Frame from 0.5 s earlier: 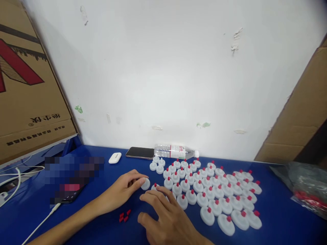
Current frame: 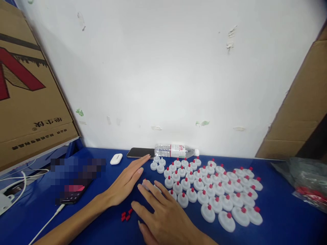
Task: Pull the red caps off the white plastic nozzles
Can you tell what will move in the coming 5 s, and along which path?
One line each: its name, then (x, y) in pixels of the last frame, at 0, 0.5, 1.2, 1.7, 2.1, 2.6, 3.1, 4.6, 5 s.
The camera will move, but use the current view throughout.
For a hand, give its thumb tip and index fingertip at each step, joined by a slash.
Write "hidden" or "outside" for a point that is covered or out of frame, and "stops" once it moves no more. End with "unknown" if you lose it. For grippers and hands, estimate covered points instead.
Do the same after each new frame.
white plastic nozzle: (154, 165) (154, 165) (137, 178) (142, 185) (146, 204) (152, 209) (151, 210) (150, 209) (149, 209)
small red cap: (130, 211) (130, 211) (130, 211) (130, 211) (130, 211) hidden hidden (144, 201) (143, 203)
left hand: (142, 168)/(150, 158) (146, 173)/(155, 162) (142, 173)/(142, 172) (142, 176)/(138, 174) (147, 194)/(142, 193) (135, 205)/(121, 207) (135, 204)/(124, 209) (151, 194)/(147, 200) (148, 198)/(147, 206)
right hand: (138, 223)/(133, 204) (141, 221)/(137, 197) (145, 215)/(144, 209) (145, 217)/(131, 203) (145, 217)/(137, 211) (148, 219)/(142, 218) (148, 218)/(142, 218) (143, 218)/(142, 217) (143, 219)/(141, 218)

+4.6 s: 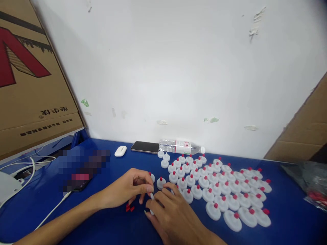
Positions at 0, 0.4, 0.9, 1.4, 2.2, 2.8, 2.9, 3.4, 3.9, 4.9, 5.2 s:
white nozzle with red cap: (152, 178) (152, 178) (152, 178) (152, 178) (152, 178) (152, 178) (152, 178) (152, 178) (152, 178) (164, 188) (165, 187)
white nozzle with red cap: (161, 183) (161, 183) (161, 183) (161, 183) (161, 183) (161, 183) (161, 183) (161, 183) (161, 183) (174, 188) hidden
white nozzle with red cap: hidden hidden (176, 191) (176, 191) (176, 191) (176, 191) (176, 191) hidden hidden (183, 197) (184, 196)
white nozzle with red cap: (188, 195) (188, 195) (188, 195) (188, 195) (188, 195) (188, 195) (188, 195) (188, 195) (188, 195) (193, 203) (195, 204)
white plastic nozzle: (154, 201) (154, 202) (149, 212) (147, 221) (143, 235) (146, 223) (146, 211) (136, 163) (139, 166) (156, 180) (159, 177)
small red cap: (150, 194) (149, 196) (147, 212) (144, 221) (139, 238) (144, 224) (142, 206) (137, 159) (142, 163) (156, 177) (159, 173)
left hand: (157, 188)/(152, 193) (154, 192)/(153, 199) (146, 215)/(163, 195) (138, 240)/(156, 232) outside/(148, 238) (138, 237)/(148, 226) (143, 220)/(154, 208) (141, 153)/(142, 164) (146, 163)/(145, 169) (147, 168)/(152, 171) (151, 164)/(156, 161)
right hand: (148, 210)/(147, 209) (148, 211)/(146, 210) (144, 216)/(142, 216) (142, 229)/(141, 232) (142, 238)/(137, 235) (142, 226)/(143, 230) (145, 215)/(144, 220) (152, 209)/(145, 206) (153, 209)/(147, 206) (146, 217)/(145, 208) (148, 210)/(146, 196)

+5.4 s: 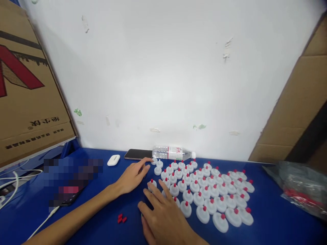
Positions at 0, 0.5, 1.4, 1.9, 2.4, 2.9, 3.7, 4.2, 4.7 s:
white plastic nozzle: (158, 170) (147, 167) (144, 204) (144, 204) (143, 205) (146, 198) (144, 200) (142, 201) (140, 193)
small red cap: (125, 220) (125, 220) (125, 220) (124, 219) (136, 182) (140, 191) (136, 200) (136, 199) hidden
left hand: (151, 165)/(155, 162) (150, 162)/(147, 168) (119, 222)/(132, 204) (123, 228)/(128, 217) (138, 186)/(136, 183) (143, 195)/(142, 193) (135, 200)/(153, 180) (136, 196)/(154, 183) (141, 193)/(153, 187)
right hand: (142, 219)/(140, 207) (141, 217)/(142, 207) (142, 215)/(135, 211) (144, 216)/(136, 211) (143, 217)/(136, 214) (146, 211)/(139, 206) (147, 214)/(130, 202) (145, 213)/(128, 203) (148, 211)/(131, 199)

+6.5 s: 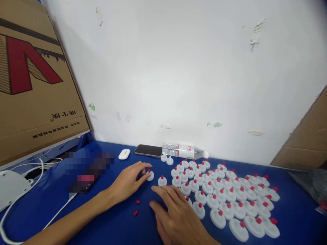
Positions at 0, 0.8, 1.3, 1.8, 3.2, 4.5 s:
white plastic nozzle: (150, 176) (162, 180) stops
white plastic nozzle: (170, 161) (170, 161) (171, 161) (156, 170) hidden (156, 199)
white plastic nozzle: (163, 158) (163, 158) (165, 157) (152, 162) stops
small red cap: (149, 171) (162, 176) stops
small red cap: (138, 202) (138, 202) (138, 202) (138, 202) (144, 197) (156, 190)
left hand: (150, 172)/(151, 170) (150, 174)/(159, 169) (171, 159)/(171, 155) (161, 166)/(157, 168) (150, 202)/(147, 200) (159, 187)/(158, 185)
right hand: (158, 209)/(151, 203) (156, 211)/(152, 208) (154, 208)/(153, 209) (152, 212)/(153, 211) (154, 215)/(157, 218) (157, 213)/(149, 207)

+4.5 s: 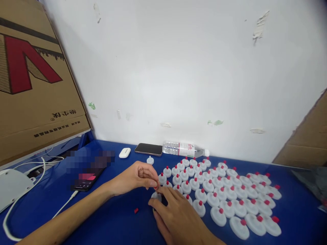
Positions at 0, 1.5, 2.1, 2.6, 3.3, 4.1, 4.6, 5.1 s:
white plastic nozzle: (156, 197) (156, 194) (155, 197) (157, 201) (153, 203) (152, 197) (153, 196) (154, 192)
left hand: (159, 185)/(159, 183) (158, 196)/(157, 193) (158, 197)/(156, 197) (154, 209)/(155, 204) (157, 217)/(170, 208) (163, 210)/(169, 208) (161, 209)/(165, 208) (162, 200)/(167, 195)

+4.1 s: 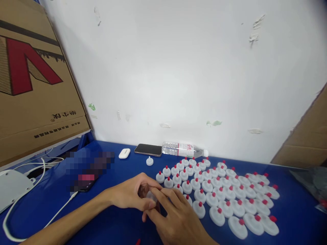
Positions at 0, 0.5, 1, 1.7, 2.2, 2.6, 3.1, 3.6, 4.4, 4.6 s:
white plastic nozzle: (152, 197) (153, 196) (154, 192) (146, 179) (150, 183) (153, 182) (153, 182) (153, 182) (153, 182) hidden
white plastic nozzle: (150, 161) (150, 161) (150, 161) (150, 161) (150, 161) (150, 161) (150, 167) (151, 169) (152, 193) (150, 192)
small red cap: (138, 242) (138, 242) (138, 242) hidden hidden hidden hidden hidden (157, 193) (160, 191)
left hand: (162, 209)/(168, 208) (160, 208)/(164, 208) (161, 200)/(166, 195) (161, 180)/(157, 188) (160, 179)/(158, 179) (150, 164)/(152, 161) (151, 170)/(153, 167) (151, 171)/(155, 165) (152, 194)/(149, 201) (154, 191)/(155, 191)
right hand: (155, 212)/(149, 207) (155, 211)/(151, 208) (160, 208)/(151, 202) (144, 220)/(147, 229) (148, 218)/(146, 226) (149, 218)/(144, 224) (155, 213)/(147, 222) (160, 210)/(151, 213) (159, 197)/(156, 194) (159, 195)/(158, 192)

